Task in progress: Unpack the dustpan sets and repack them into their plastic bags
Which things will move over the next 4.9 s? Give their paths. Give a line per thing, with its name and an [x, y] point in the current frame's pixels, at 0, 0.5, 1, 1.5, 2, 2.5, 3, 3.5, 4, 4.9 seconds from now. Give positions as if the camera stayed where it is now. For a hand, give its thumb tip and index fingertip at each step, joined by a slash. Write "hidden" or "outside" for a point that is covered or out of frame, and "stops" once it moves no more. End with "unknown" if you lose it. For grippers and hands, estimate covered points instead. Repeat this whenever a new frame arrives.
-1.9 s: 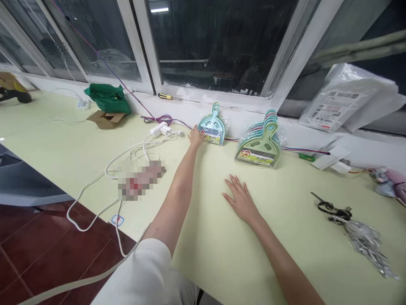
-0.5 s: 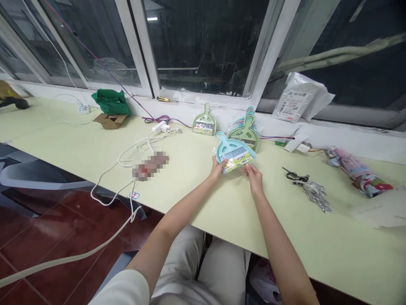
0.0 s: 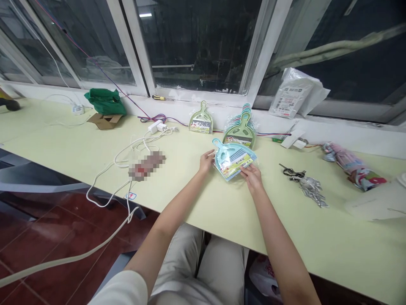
light blue dustpan: [233, 159] [246, 157] [233, 157] [232, 167] [233, 167] [219, 168] [235, 182] [245, 182] [246, 179] [223, 154]
light blue hand brush: [232, 158] [244, 156] [232, 155] [232, 166] [249, 175] [256, 183] [240, 180] [243, 180] [245, 178] [222, 153]
yellow printed label card: [237, 166] [248, 163] [237, 164] [279, 170] [279, 170] [279, 170] [279, 170] [279, 170] [279, 170] [266, 165]
clear plastic bag: [227, 158] [203, 147] [180, 137] stops
right hand: [239, 166]/[243, 161] [251, 166]/[255, 163] [239, 166]/[241, 164] [254, 164]/[250, 165] [257, 160]/[249, 164] [251, 175]/[255, 174] [237, 170]/[238, 168] [239, 171]/[241, 171] [238, 171]/[239, 170] [255, 167]/[253, 167]

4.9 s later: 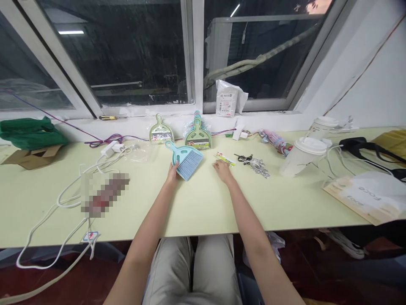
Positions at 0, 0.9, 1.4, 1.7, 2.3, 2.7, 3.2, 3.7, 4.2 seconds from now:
light blue dustpan: [187, 160] [191, 163] [193, 163] [199, 162] [193, 164] [191, 172] [191, 168] [195, 164] [201, 158]
light blue hand brush: [186, 159] [189, 161] [192, 160] [197, 160] [191, 163] [189, 170] [189, 166] [193, 162] [199, 156]
yellow printed label card: [224, 159] [192, 163] [198, 167] [203, 165] [198, 167] [197, 172] [195, 170] [198, 167] [205, 163]
clear plastic bag: [140, 153] [140, 153] [140, 153] [140, 153] [162, 163] [161, 162] [164, 158] [180, 160] [195, 157]
left hand: [179, 160]/[179, 159] [185, 163]/[184, 162] [193, 170]/[188, 161] [162, 159]/[155, 153] [161, 173]/[160, 169] [158, 170]/[160, 170] [177, 165]/[181, 163] [187, 163]/[186, 159] [193, 163]/[194, 160]
right hand: [216, 163]/[215, 164] [194, 170]/[191, 164] [197, 167]/[200, 163] [203, 166]/[206, 162] [198, 168]/[200, 164] [196, 174]/[198, 169] [193, 172]/[197, 168] [196, 169]/[199, 164] [203, 165]/[207, 160]

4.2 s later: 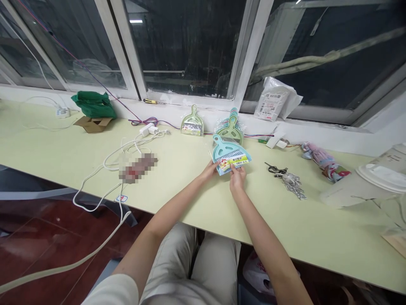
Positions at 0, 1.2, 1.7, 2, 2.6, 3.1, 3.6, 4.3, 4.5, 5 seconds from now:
light blue dustpan: [230, 156] [229, 153] [217, 156] [215, 159] [223, 161] [230, 153] [226, 135] [224, 137] [225, 136] [228, 135]
light blue hand brush: [228, 153] [228, 150] [217, 154] [214, 157] [222, 158] [230, 150] [227, 134] [225, 135] [226, 134] [228, 134]
yellow printed label card: [233, 162] [231, 159] [218, 159] [215, 162] [223, 167] [228, 160] [224, 145] [223, 143] [221, 143] [225, 144]
clear plastic bag: [227, 153] [229, 154] [218, 159] [214, 160] [223, 161] [230, 153] [226, 136] [224, 136] [225, 136] [228, 135]
left hand: [221, 159]/[222, 157] [225, 165]/[222, 156] [212, 160]/[211, 154] [208, 161]/[212, 160] [215, 169]/[218, 166] [215, 160]/[214, 156] [212, 145]/[212, 142] [214, 146]/[210, 140] [214, 150]/[209, 141] [186, 130]/[182, 129]
right hand: [230, 163]/[235, 159] [229, 163]/[236, 158] [236, 166]/[235, 161] [227, 169]/[226, 165] [231, 168]/[236, 161] [237, 162]/[244, 160] unknown

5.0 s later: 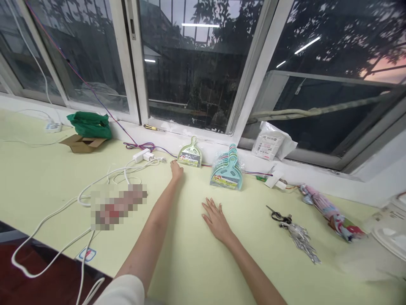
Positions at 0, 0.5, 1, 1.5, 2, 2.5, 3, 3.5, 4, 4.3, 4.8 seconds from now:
light green dustpan: [190, 156] [193, 161] [198, 183] [229, 195] [225, 204] [235, 200] [223, 203] [224, 214] [228, 222] [211, 203] [207, 210]
green brush with grey bristles: [190, 154] [193, 159] [198, 181] [228, 193] [223, 200] [233, 197] [222, 202] [223, 213] [229, 218] [246, 222] [250, 233]
yellow printed label card: [188, 161] [193, 166] [201, 191] [233, 208] [230, 216] [239, 211] [243, 208] [288, 236] stops
clear plastic bag: [190, 156] [194, 161] [198, 183] [228, 194] [214, 195] [176, 168] [173, 176] stops
left hand: [186, 163]/[182, 160] [187, 162]/[185, 162] [190, 188]/[189, 186] [230, 210]/[222, 196] [204, 190]/[208, 192] [162, 158]/[144, 160] [214, 194]/[213, 190] [214, 201]/[216, 197] [224, 211]/[230, 202] [199, 195]/[203, 188] [194, 199]/[192, 201]
right hand: [204, 216]/[202, 205] [204, 213]/[203, 204] [211, 212]/[208, 198] [238, 209]/[240, 209] [231, 213]/[235, 209] [240, 210]/[244, 209] [244, 205]/[242, 211] [277, 210]/[266, 213] [234, 208]/[233, 211] [250, 208]/[248, 212] [246, 221]/[249, 219]

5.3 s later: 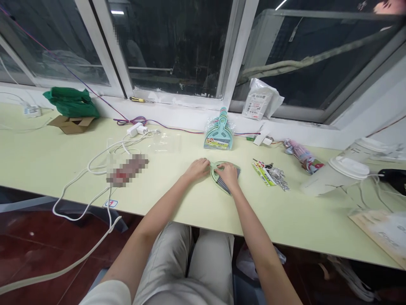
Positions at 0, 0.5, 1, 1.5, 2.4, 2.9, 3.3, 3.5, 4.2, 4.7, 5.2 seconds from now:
light green dustpan: [223, 175] [221, 174] [210, 161] [200, 156] [212, 159] [210, 157] [215, 156] [216, 157] [206, 166] [214, 155] [222, 151]
green brush with grey bristles: [223, 176] [220, 174] [210, 161] [199, 155] [210, 156] [209, 154] [213, 154] [214, 154] [204, 164] [213, 153] [221, 148]
yellow printed label card: [263, 174] [263, 174] [268, 178] [233, 168] [216, 161] [214, 160] [219, 161] [221, 162] [211, 169] [218, 161] [224, 157]
clear plastic bag: [166, 142] [166, 142] [166, 142] [166, 142] [166, 142] [166, 142] [166, 142] [166, 142] [180, 149] [196, 142] [217, 148]
left hand: [209, 170]/[211, 168] [209, 167]/[214, 164] [204, 160]/[201, 155] [195, 156]/[192, 151] [209, 160]/[203, 156] [208, 163]/[202, 155] [206, 159]/[205, 154] [176, 147]/[175, 142] [174, 157]/[178, 158] [200, 155]/[195, 146] [215, 158]/[215, 156]
right hand: [217, 169]/[218, 169] [214, 170]/[214, 169] [249, 167]/[253, 162] [226, 169]/[226, 166] [210, 165]/[213, 156] [213, 163]/[223, 153] [217, 164]/[222, 161] [219, 164]/[223, 161] [211, 170]/[214, 166] [216, 163]/[218, 161] [223, 160]/[225, 160]

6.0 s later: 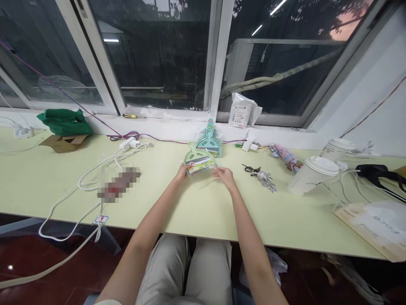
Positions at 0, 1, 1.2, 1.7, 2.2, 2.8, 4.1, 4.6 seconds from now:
light green dustpan: [200, 161] [211, 164] [210, 162] [206, 146] [207, 148] [207, 151] [205, 155] [196, 163]
green brush with grey bristles: [199, 158] [211, 162] [211, 159] [206, 145] [207, 147] [207, 149] [205, 153] [194, 161]
yellow printed label card: [201, 166] [209, 170] [209, 168] [205, 154] [206, 155] [206, 157] [206, 161] [198, 168]
clear plastic bag: [200, 162] [211, 164] [210, 162] [206, 146] [207, 148] [207, 151] [205, 155] [195, 162]
left hand: [194, 166]/[193, 160] [201, 178]/[200, 164] [197, 168]/[196, 167] [198, 155]/[195, 148] [197, 151]/[193, 147] [189, 152]/[184, 150] [188, 161]/[184, 153] [189, 162]/[187, 161]
right hand: [211, 169]/[212, 169] [220, 171]/[224, 165] [219, 170]/[224, 164] [215, 155]/[220, 147] [217, 153]/[224, 146] unknown

